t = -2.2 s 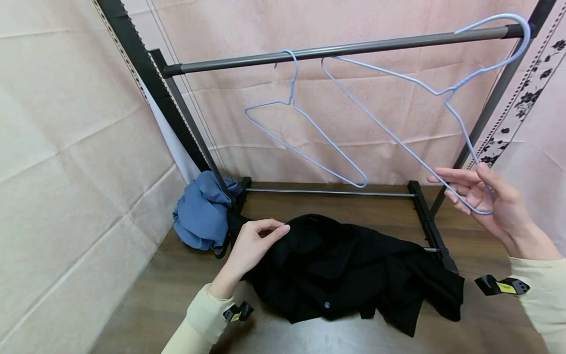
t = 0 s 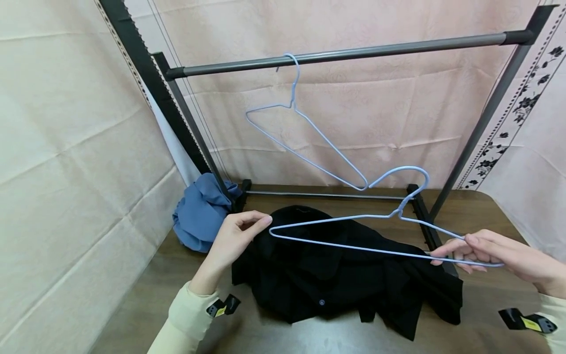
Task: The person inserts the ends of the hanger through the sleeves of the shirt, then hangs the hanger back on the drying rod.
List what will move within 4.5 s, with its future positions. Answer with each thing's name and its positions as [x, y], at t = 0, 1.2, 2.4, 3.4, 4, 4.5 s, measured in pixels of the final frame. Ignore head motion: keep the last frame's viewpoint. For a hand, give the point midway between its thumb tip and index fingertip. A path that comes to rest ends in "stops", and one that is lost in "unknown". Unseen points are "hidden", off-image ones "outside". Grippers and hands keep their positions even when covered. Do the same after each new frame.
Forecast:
light blue wire hanger: [389, 228] [369, 228] [337, 234] [354, 219] [355, 219] [351, 216]
left hand: [269, 221] [279, 223] [329, 230] [256, 179] [246, 197] [243, 204]
right hand: [447, 246] [422, 244] [386, 240] [388, 236] [399, 252] [393, 235]

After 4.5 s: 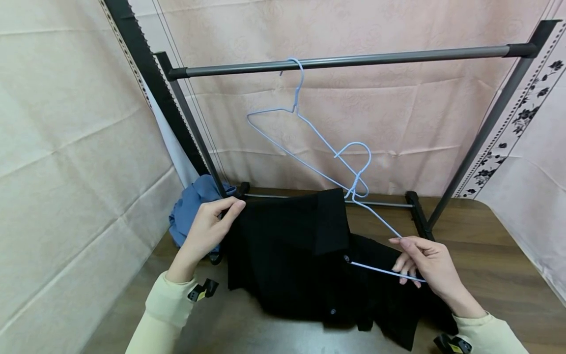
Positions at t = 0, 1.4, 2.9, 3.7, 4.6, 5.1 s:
light blue wire hanger: [352, 221] [333, 217] [382, 209] [365, 208] [338, 219] [325, 221]
black button-up shirt: [327, 265] [318, 263] [323, 248] [318, 250] [316, 260] [315, 266]
left hand: [243, 207] [302, 198] [221, 126] [230, 166] [295, 188] [316, 205]
right hand: [394, 242] [376, 242] [396, 245] [392, 242] [382, 248] [376, 249]

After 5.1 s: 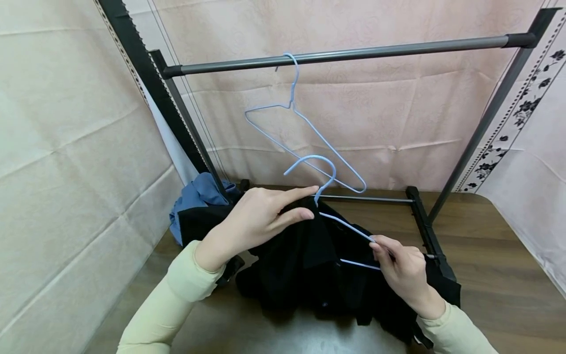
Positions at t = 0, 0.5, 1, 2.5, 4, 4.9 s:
light blue wire hanger: [322, 218] [314, 221] [314, 221] [352, 210] [329, 216] [311, 193]
black button-up shirt: [311, 264] [311, 266] [310, 266] [316, 252] [317, 262] [316, 254]
left hand: [312, 202] [299, 219] [301, 217] [248, 170] [287, 216] [270, 198]
right hand: [373, 245] [367, 246] [363, 248] [376, 245] [378, 248] [358, 246]

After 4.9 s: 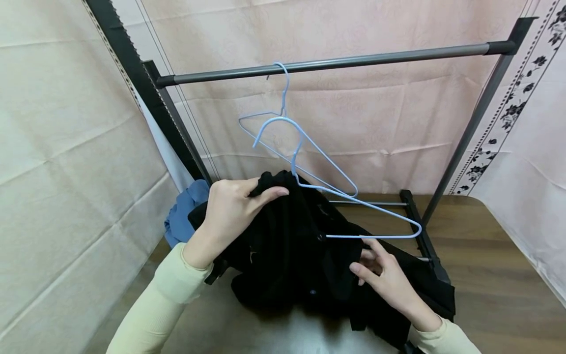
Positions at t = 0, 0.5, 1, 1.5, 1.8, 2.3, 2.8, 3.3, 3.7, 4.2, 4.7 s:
light blue wire hanger: [302, 197] [287, 196] [287, 198] [288, 209] [287, 209] [276, 199] [286, 214] [303, 218] [308, 228] [315, 231] [323, 229]
black button-up shirt: [310, 258] [310, 257] [313, 259] [317, 266] [317, 265] [308, 262] [308, 270] [313, 273] [314, 277] stops
left hand: [262, 202] [244, 200] [234, 204] [237, 213] [237, 215] [229, 211] [237, 221] [252, 227] [259, 233] [268, 236] [261, 235]
right hand: [352, 249] [372, 239] [381, 240] [399, 228] [409, 226] [388, 231] [379, 226] [358, 224] [357, 239] [348, 235] [358, 240]

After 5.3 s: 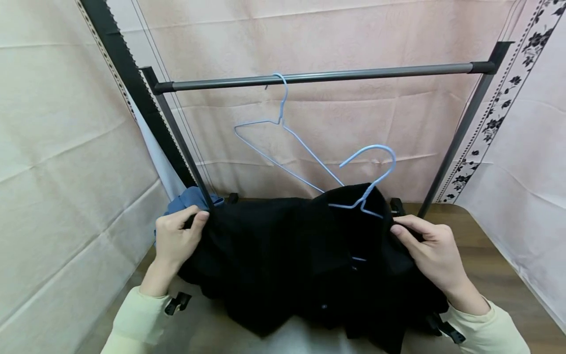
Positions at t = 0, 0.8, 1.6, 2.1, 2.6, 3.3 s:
light blue wire hanger: [358, 216] [343, 230] [314, 225] [310, 223] [311, 234] [309, 230]
black button-up shirt: [318, 270] [319, 286] [314, 286] [312, 286] stops
left hand: [202, 222] [259, 232] [234, 245] [228, 241] stops
right hand: [387, 224] [380, 233] [406, 229] [399, 242] [405, 248] [397, 250]

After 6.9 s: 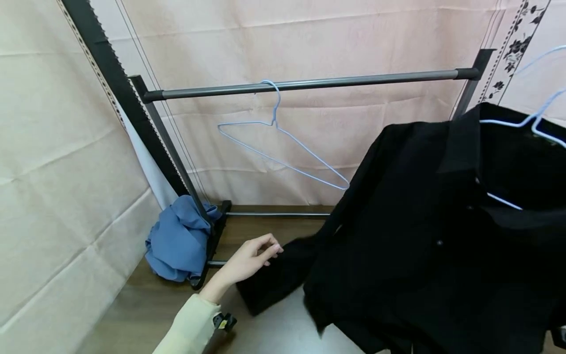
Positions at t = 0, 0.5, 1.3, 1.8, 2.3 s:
light blue wire hanger: hidden hidden [468, 111] [458, 124] [451, 133]
black button-up shirt: hidden [430, 221] [420, 217] [420, 226] [418, 232]
left hand: [278, 251] [299, 251] [302, 225] [312, 238] [313, 247]

